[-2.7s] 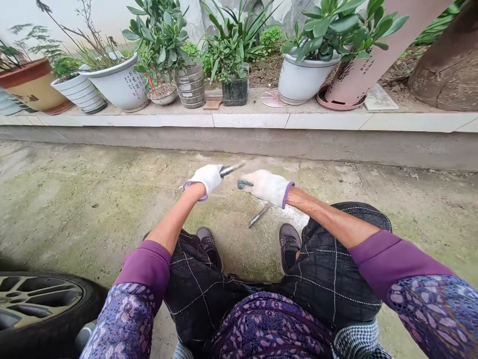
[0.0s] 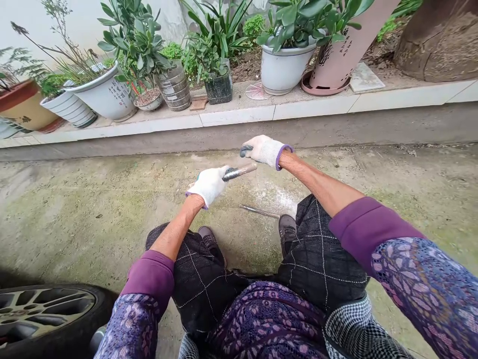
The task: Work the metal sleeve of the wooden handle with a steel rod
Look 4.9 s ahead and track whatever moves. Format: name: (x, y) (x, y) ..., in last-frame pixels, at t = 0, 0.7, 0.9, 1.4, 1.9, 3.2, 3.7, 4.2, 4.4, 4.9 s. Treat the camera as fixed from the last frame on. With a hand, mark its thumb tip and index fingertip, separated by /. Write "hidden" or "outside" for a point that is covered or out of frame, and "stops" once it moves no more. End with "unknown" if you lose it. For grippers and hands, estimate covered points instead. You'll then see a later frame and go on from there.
wooden handle with wire-wound metal sleeve: (230, 176) (215, 173) (227, 186) (228, 175) (222, 171) (220, 172) (228, 178) (217, 168) (230, 185) (220, 165)
thin rod with silvery metal end: (259, 211) (261, 216) (260, 218) (257, 217) (259, 216) (252, 220) (248, 221) (246, 221) (244, 219) (240, 218)
left hand: (226, 178)/(229, 175) (209, 176)/(210, 176) (221, 186)/(223, 187) (223, 178)/(226, 175) (217, 174)/(219, 174) (215, 175)/(216, 174) (224, 180)/(227, 178) (216, 174)/(217, 174) (222, 185)/(225, 185) (224, 172)/(227, 168)
right hand: (244, 155)/(242, 157) (243, 176)/(242, 177) (248, 166)/(246, 166) (245, 167)/(246, 168) (244, 178)/(245, 180) (240, 178)/(240, 182) (238, 168)/(235, 170) (235, 179)/(235, 184) (241, 172)/(241, 175) (235, 172)/(231, 174)

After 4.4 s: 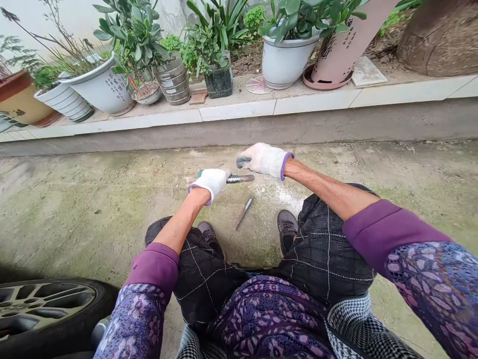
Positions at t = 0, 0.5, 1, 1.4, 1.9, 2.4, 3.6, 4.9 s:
wooden handle with wire-wound metal sleeve: (230, 179) (220, 159) (228, 168) (232, 176) (218, 160) (228, 176) (224, 172) (228, 176)
thin rod with silvery metal end: (244, 212) (236, 211) (238, 208) (240, 206) (240, 207) hidden hidden (245, 194)
left hand: (222, 180)/(224, 179) (224, 166)/(227, 162) (219, 171)/(221, 171) (226, 179)/(229, 177) (220, 164)/(222, 163) (221, 178)/(223, 179) (218, 175)/(219, 176) (222, 177)/(224, 178)
right hand: (241, 166)/(241, 169) (235, 166)/(231, 168) unknown

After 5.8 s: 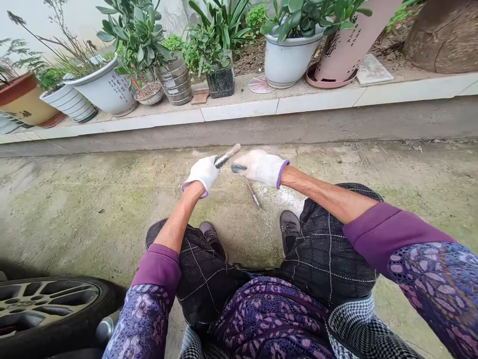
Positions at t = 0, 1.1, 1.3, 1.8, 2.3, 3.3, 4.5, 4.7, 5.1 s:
wooden handle with wire-wound metal sleeve: (220, 162) (228, 132) (246, 122) (270, 119) (268, 128) (265, 133) (254, 125) (255, 127) (262, 190)
thin rod with silvery metal end: (253, 194) (252, 201) (252, 201) (252, 201) (252, 201) (252, 201) (266, 202) (265, 203) (263, 204)
left hand: (218, 168)/(220, 166) (231, 121)/(233, 117) (257, 113)/(257, 109) (239, 118)/(239, 116) (261, 116)/(262, 127) (255, 146)/(255, 144) (244, 156)/(248, 153) (239, 160)/(242, 159) (236, 178)/(241, 177)
right hand: (237, 171)/(237, 173) (247, 156)/(244, 134) (266, 144)/(262, 126) (283, 135)/(283, 131) (277, 136)/(275, 123) (270, 144)/(272, 143) (257, 133)/(260, 129) (256, 133)/(254, 138) (264, 193)/(268, 192)

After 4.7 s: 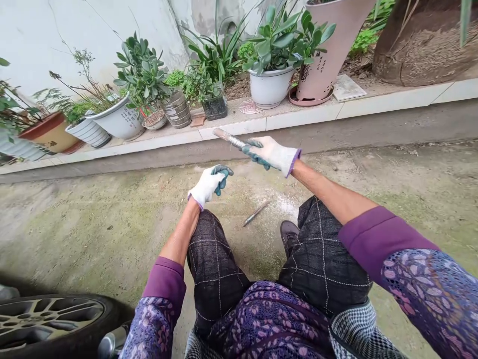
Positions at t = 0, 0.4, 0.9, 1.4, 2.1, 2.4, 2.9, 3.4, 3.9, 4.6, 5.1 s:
wooden handle with wire-wound metal sleeve: (240, 146) (252, 200) (238, 159) (236, 160) (236, 164) (238, 171) (248, 199) (250, 187) (245, 161) stops
thin rod with silvery metal end: (256, 212) (255, 214) (257, 213) (253, 208) (252, 211) (252, 212) (254, 215) (253, 214) (254, 216) (253, 220) (252, 224)
left hand: (229, 175)/(232, 174) (229, 191)/(233, 189) (229, 170)/(232, 169) (226, 171)/(228, 170) (227, 176)/(232, 174) (228, 178)/(231, 178) (229, 194)/(236, 193) (235, 190)/(239, 190) (234, 169)/(236, 168) (230, 177)/(233, 177) (231, 181)/(236, 180)
right hand: (241, 151)/(242, 155) (254, 203)/(259, 203) (240, 164)/(244, 162) (239, 165)/(242, 162) (238, 168)/(240, 171) (241, 174)/(241, 177) (251, 203)/(254, 201) (249, 187)/(249, 183) (248, 167)/(249, 164) (245, 164)/(248, 166) (247, 173)/(244, 175)

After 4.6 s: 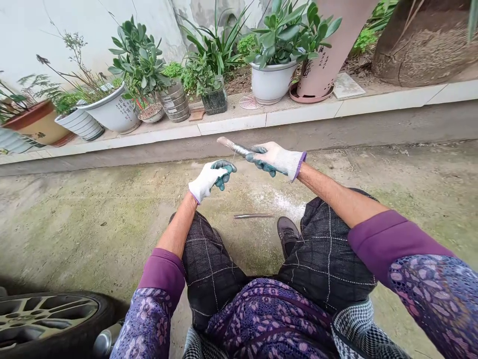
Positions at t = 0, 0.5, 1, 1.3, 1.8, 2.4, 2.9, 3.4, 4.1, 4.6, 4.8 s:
wooden handle with wire-wound metal sleeve: (245, 152) (247, 154) (252, 169) (249, 156) (248, 187) (246, 154) (243, 150) (252, 195) (244, 139) (249, 189) (252, 186)
thin rod with silvery metal end: (253, 215) (251, 219) (252, 219) (250, 220) (245, 224) (249, 225) (245, 226) (248, 225) (241, 228) (242, 227) (245, 226)
left hand: (231, 172)/(234, 171) (232, 175)/(237, 175) (240, 179)/(240, 178) (235, 174)/(242, 168) (238, 183)/(241, 183) (241, 172)/(244, 170) (233, 173)/(237, 171) (235, 188)/(240, 187) (234, 173)/(238, 171) (236, 180)/(240, 179) (237, 184)/(242, 183)
right hand: (247, 159)/(249, 161) (249, 167)/(246, 170) (254, 173)/(258, 172) (252, 162)/(256, 161) (252, 193)/(253, 192) (249, 161)/(251, 158) (245, 160)/(246, 161) (253, 197)/(258, 194) (245, 151)/(248, 149) (255, 196)/(257, 193) (257, 192)/(260, 189)

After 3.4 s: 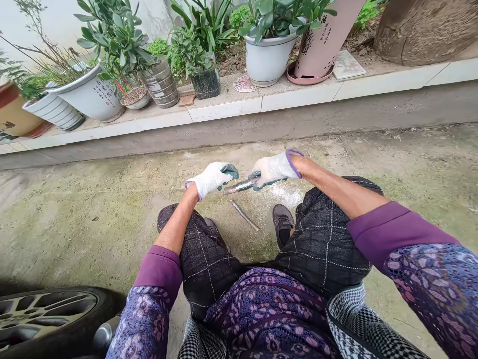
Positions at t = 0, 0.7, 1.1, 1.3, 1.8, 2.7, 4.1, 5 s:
wooden handle with wire-wound metal sleeve: (247, 184) (238, 125) (245, 179) (248, 176) (236, 139) (247, 181) (243, 189) (237, 145)
thin rod with silvery metal end: (244, 215) (236, 219) (237, 219) (240, 217) (236, 220) (235, 217) (229, 216) (230, 213)
left hand: (230, 178)/(235, 177) (229, 163)/(232, 160) (231, 170)/(234, 168) (232, 174)/(237, 173) (227, 163)/(232, 160) (231, 176)/(236, 175) (228, 183)/(232, 182) (226, 171)/(234, 168)
right hand: (249, 187)/(253, 184) (240, 138)/(242, 136) (251, 187)/(253, 183) (253, 182)/(256, 179) (239, 150)/(242, 148) (247, 186)/(251, 183) (252, 193)/(253, 189) (238, 158)/(240, 155)

